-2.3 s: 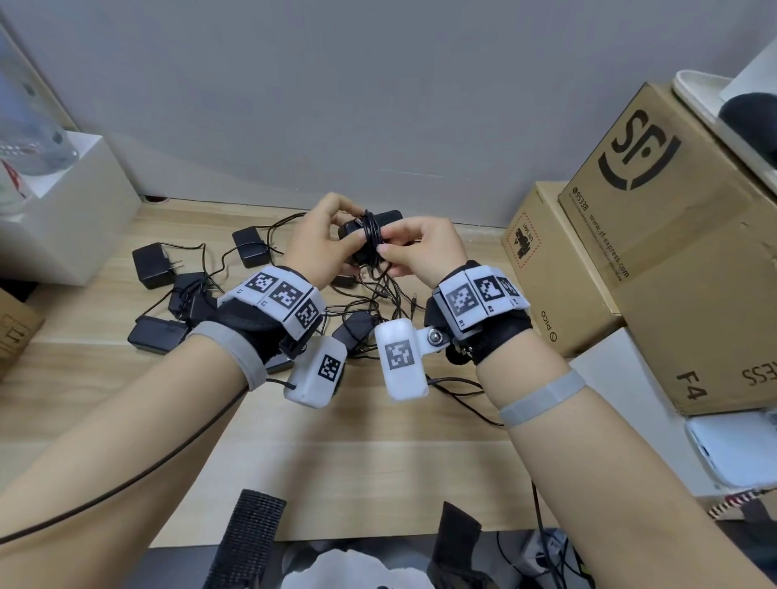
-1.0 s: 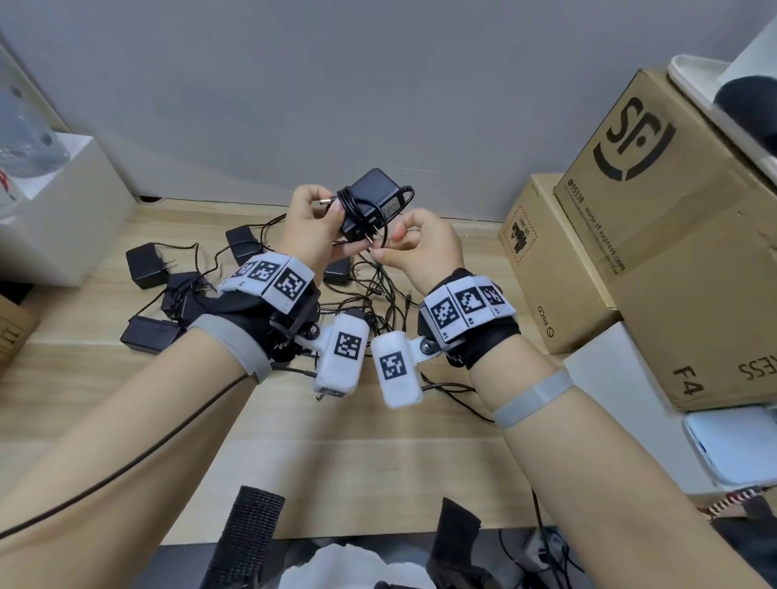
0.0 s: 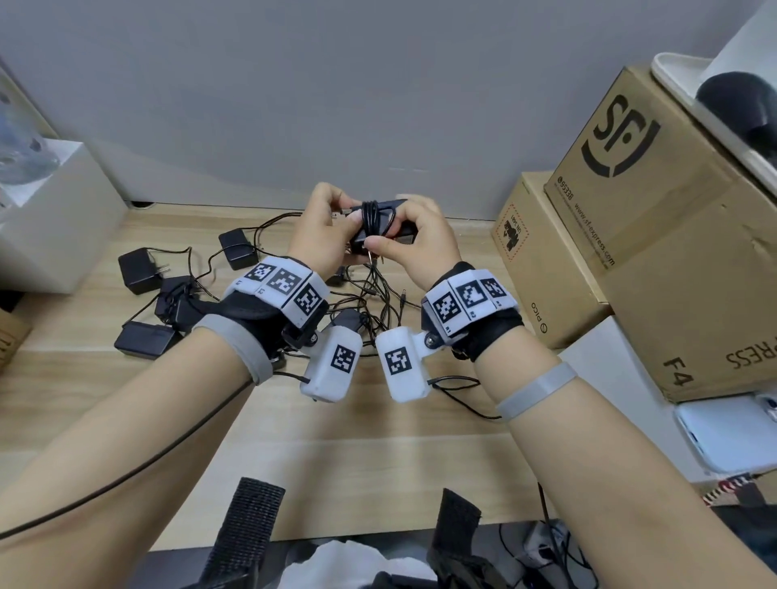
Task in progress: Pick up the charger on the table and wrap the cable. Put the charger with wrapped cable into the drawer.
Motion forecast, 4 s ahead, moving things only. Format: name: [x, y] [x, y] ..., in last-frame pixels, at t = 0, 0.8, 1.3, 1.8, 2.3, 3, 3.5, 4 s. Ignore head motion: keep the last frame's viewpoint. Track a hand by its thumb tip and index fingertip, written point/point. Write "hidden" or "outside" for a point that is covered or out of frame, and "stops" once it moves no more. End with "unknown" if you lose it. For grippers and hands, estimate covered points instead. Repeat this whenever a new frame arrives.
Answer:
black charger with cable: [379, 223] [375, 261] [349, 301] [235, 420] outside outside outside hidden
left hand: [356, 206]/[349, 205] [352, 221]/[352, 224] [337, 268]/[334, 275] [214, 375]/[203, 382] outside outside outside [146, 400]/[141, 387]
right hand: [363, 242]/[392, 232] [360, 260]/[361, 244] [339, 297]/[332, 266] [215, 421]/[195, 404] outside outside outside [187, 397]/[169, 400]

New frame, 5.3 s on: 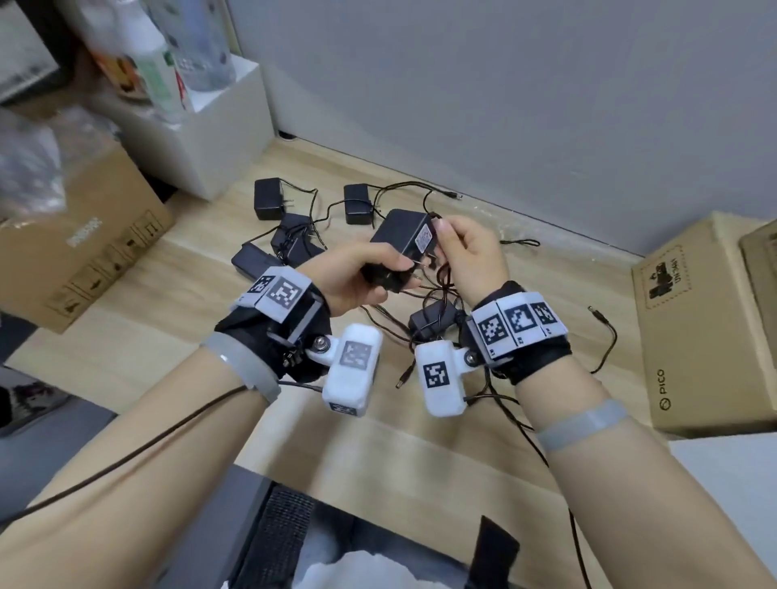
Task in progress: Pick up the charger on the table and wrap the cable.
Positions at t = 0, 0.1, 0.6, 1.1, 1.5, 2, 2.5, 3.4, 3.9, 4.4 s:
black charger with cable: [398, 248] [406, 246] [440, 215] [450, 228] [443, 251] [438, 319] [474, 223] [453, 261] [460, 311] [487, 237]
left hand: [411, 263]/[424, 250] [420, 257]/[433, 250] [456, 200]/[456, 199] [470, 237]/[464, 197] [443, 275]/[456, 224] [419, 344]/[447, 303] [480, 233]/[482, 219] [450, 278]/[455, 254] [441, 341]/[471, 303] [487, 271]/[492, 236]
right hand: [439, 218]/[426, 238] [448, 214]/[433, 220] [450, 265]/[447, 257] [443, 297]/[439, 308] [435, 331]/[454, 329] [504, 232]/[510, 267] [457, 281]/[472, 316] [440, 295]/[448, 294] [504, 246]/[527, 252] [501, 293]/[497, 308]

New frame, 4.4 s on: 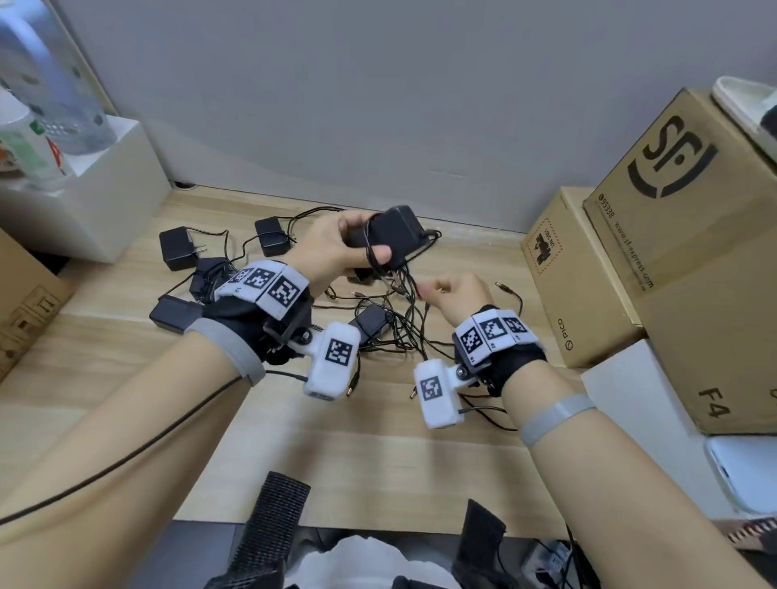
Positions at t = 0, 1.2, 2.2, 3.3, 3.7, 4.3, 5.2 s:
black charger with cable: [388, 237] [398, 281] [398, 295] [387, 253] [391, 256] [399, 260] [393, 250]
left hand: [392, 264]/[389, 234] [389, 305]/[392, 260] [404, 312]/[396, 276] [402, 260]/[376, 229] [399, 260]/[393, 241] [393, 261]/[387, 253] [387, 248]/[386, 235]
right hand: [414, 283]/[414, 297] [411, 248]/[411, 262] [402, 259]/[404, 264] [406, 273]/[411, 268] [417, 244]/[418, 246] [406, 254]/[413, 250] [406, 261]/[396, 250]

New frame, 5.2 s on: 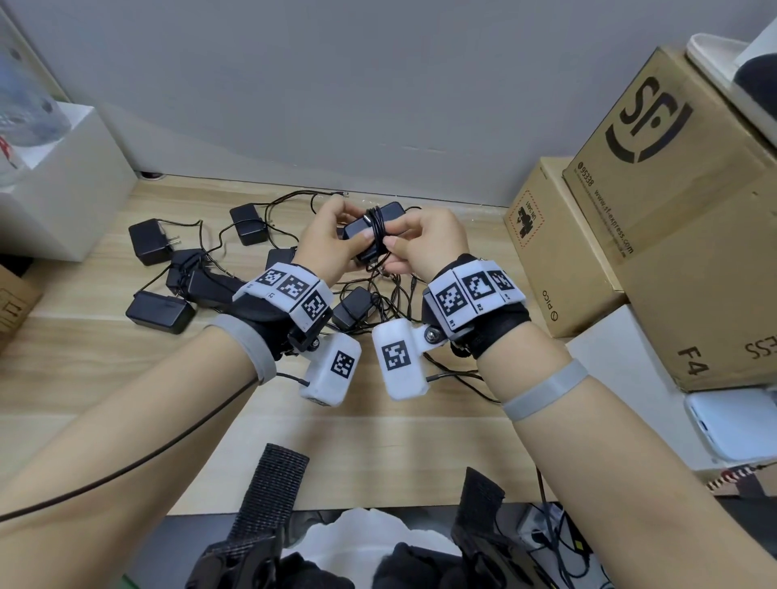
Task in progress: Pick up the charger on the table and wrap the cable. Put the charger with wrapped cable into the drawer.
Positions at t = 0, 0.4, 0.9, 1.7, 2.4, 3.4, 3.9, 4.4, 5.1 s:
black charger with cable: [374, 230] [374, 235] [367, 227] [376, 232] [392, 258] [267, 376] outside outside outside
left hand: [368, 228]/[365, 214] [368, 234]/[365, 218] [359, 228]/[357, 212] [371, 229]/[370, 211] [383, 249]/[378, 237] [242, 363]/[250, 359] outside outside outside
right hand: [388, 240]/[377, 229] [389, 236]/[372, 231] [387, 241]/[356, 225] [388, 247]/[383, 228] [370, 230]/[374, 232] [249, 372]/[252, 367] outside outside outside

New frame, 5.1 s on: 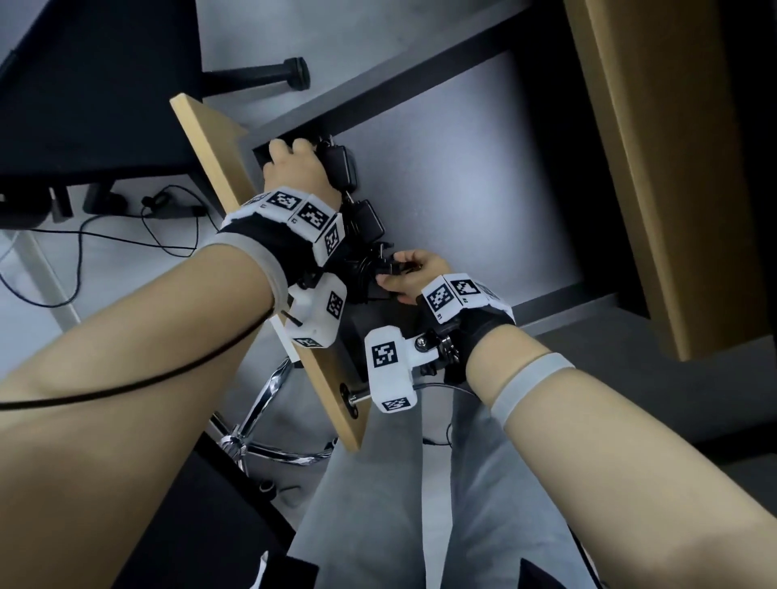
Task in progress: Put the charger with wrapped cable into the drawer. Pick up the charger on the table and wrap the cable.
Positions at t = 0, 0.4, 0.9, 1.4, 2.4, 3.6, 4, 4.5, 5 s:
left hand: [329, 188]/[304, 155] [585, 114]/[607, 92] unknown
right hand: [373, 276]/[391, 258] [565, 197]/[553, 171] unknown

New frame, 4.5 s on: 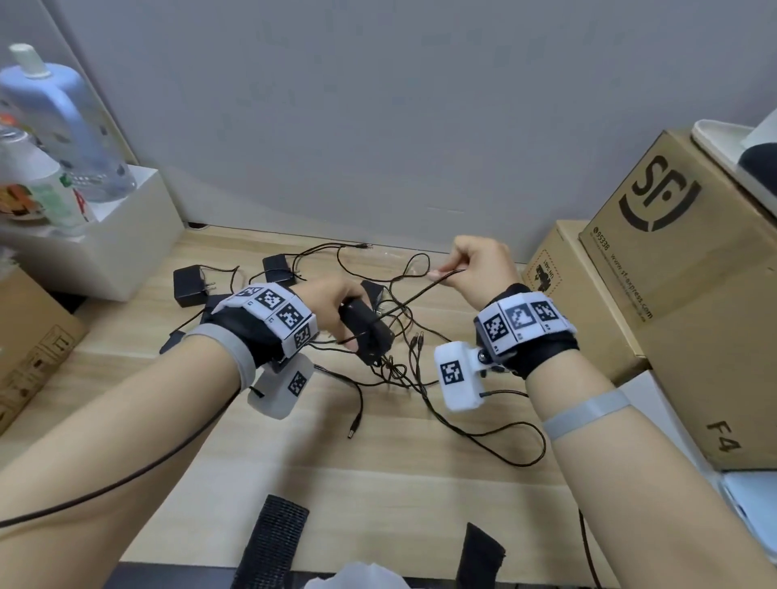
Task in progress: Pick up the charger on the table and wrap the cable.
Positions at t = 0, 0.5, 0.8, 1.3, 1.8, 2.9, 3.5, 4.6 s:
black charger with cable: [365, 328] [388, 282] [398, 242] [406, 258] [422, 264] [393, 284] [420, 277] [396, 320]
left hand: [351, 349]/[363, 317] [385, 303]/[409, 274] [399, 252]/[410, 241] [407, 259]/[411, 250] [432, 267]/[431, 267] [403, 307]/[393, 275] [417, 285]/[424, 262] [397, 332]/[396, 296]
right hand: [425, 274]/[449, 275] [420, 319]/[434, 320] [393, 347]/[405, 346] [400, 295]/[399, 277] [435, 283]/[425, 299] [387, 311]/[396, 312] [399, 307]/[408, 304] [398, 304]/[415, 295]

